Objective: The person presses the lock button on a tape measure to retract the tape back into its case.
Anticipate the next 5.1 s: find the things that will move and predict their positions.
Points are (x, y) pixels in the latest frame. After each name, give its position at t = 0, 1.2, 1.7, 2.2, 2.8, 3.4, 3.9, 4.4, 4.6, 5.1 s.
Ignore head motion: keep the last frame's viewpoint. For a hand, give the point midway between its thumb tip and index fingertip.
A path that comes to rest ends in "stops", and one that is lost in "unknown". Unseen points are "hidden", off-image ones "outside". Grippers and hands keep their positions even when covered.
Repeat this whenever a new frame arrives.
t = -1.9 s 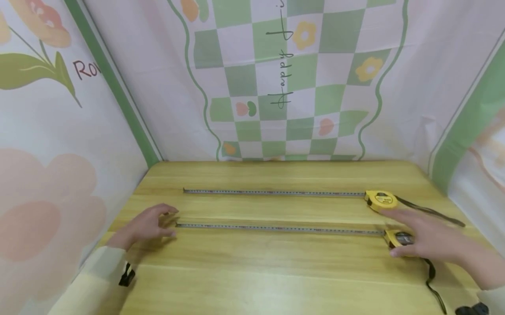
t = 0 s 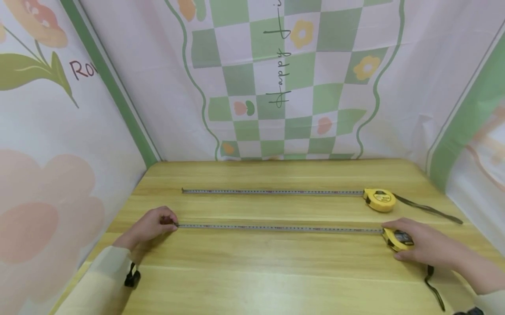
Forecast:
yellow tape measure with dark label: (398, 239) (403, 226) (406, 219) (408, 212) (411, 203) (411, 199) (414, 201) stops
left hand: (188, 226) (186, 217) (185, 212) (185, 206) (184, 202) (184, 196) (186, 196) stops
right hand: (397, 242) (399, 226) (402, 221) (403, 215) (406, 209) (409, 207) (413, 211) (413, 201) stops

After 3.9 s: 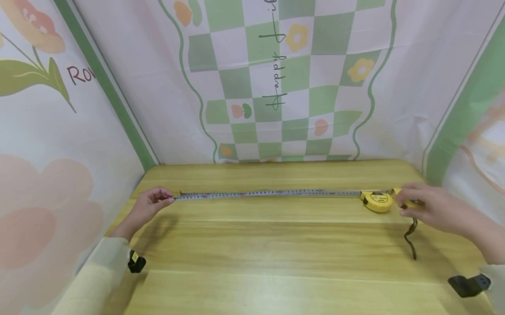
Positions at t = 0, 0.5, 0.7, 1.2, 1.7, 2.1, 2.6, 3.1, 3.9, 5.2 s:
left hand: (184, 199) (185, 197) (186, 197) (187, 197) (187, 198) (189, 197) (190, 197) (190, 196) (193, 196) (196, 194)
right hand: (409, 211) (408, 200) (407, 202) (408, 204) (409, 203) (411, 202) (409, 202) (407, 200) (406, 199) (400, 199)

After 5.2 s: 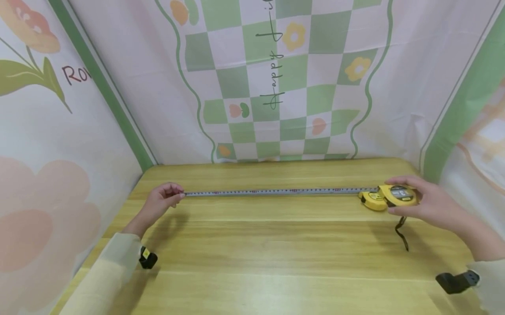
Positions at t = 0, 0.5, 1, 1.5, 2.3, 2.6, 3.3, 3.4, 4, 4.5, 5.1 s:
yellow tape measure with dark label: (398, 195) (398, 196) (397, 196) (396, 197) (395, 196) (395, 197) (392, 197) (392, 197) (390, 198) (388, 198) (385, 199)
left hand: (194, 194) (196, 193) (197, 192) (198, 192) (202, 192) (202, 191) (204, 192) stops
right hand: (398, 196) (397, 197) (396, 197) (395, 198) (393, 198) (393, 198) (390, 199) (389, 199) stops

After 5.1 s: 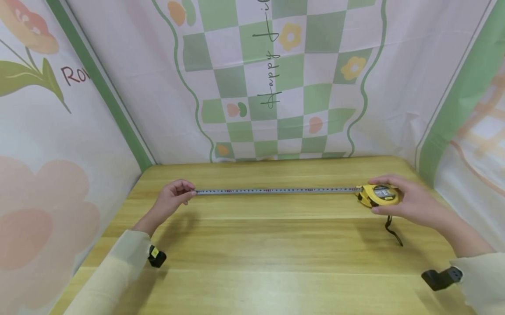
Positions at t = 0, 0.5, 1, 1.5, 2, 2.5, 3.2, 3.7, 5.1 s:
yellow tape measure with dark label: (381, 195) (381, 195) (378, 196) (377, 196) (374, 195) (371, 195) (367, 197) (366, 198) (360, 199)
left hand: (205, 191) (205, 192) (206, 193) (209, 193) (212, 194) (216, 194) (218, 195) (220, 194) (225, 195)
right hand: (381, 196) (380, 198) (379, 198) (377, 197) (373, 197) (370, 197) (366, 199) (365, 200) (358, 201)

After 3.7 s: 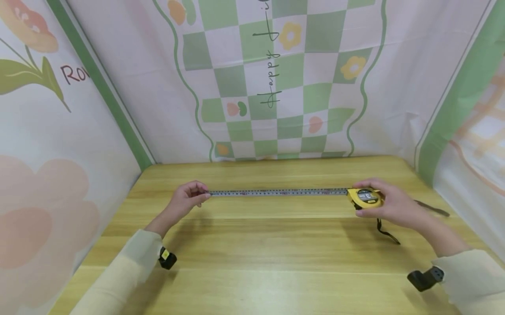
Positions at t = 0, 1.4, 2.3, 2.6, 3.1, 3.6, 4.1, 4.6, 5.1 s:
yellow tape measure with dark label: (365, 198) (360, 199) (358, 200) (354, 200) (350, 200) (348, 200) (348, 200) (346, 200) (342, 201)
left hand: (220, 193) (224, 194) (224, 195) (227, 196) (231, 198) (234, 198) (235, 198) (238, 198) (240, 199)
right hand: (365, 200) (358, 201) (356, 201) (354, 202) (350, 202) (349, 202) (347, 203) (345, 202) (342, 202)

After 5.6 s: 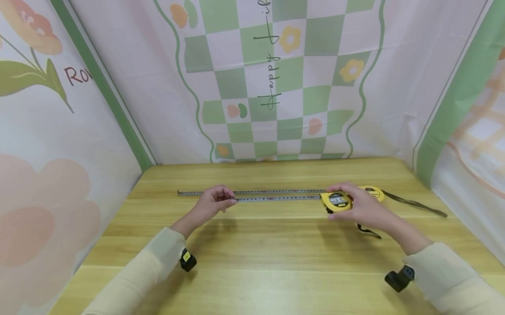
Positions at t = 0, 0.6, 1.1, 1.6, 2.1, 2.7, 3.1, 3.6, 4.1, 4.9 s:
yellow tape measure with dark label: (336, 202) (335, 203) (332, 203) (329, 203) (328, 204) (325, 205) (323, 206) (322, 207) stops
left hand: (245, 200) (248, 200) (249, 200) (253, 200) (253, 201) (257, 203) (259, 203) (261, 202) (263, 203) (265, 204)
right hand: (337, 203) (334, 204) (332, 205) (330, 206) (328, 206) (326, 208) (323, 208) (322, 208) stops

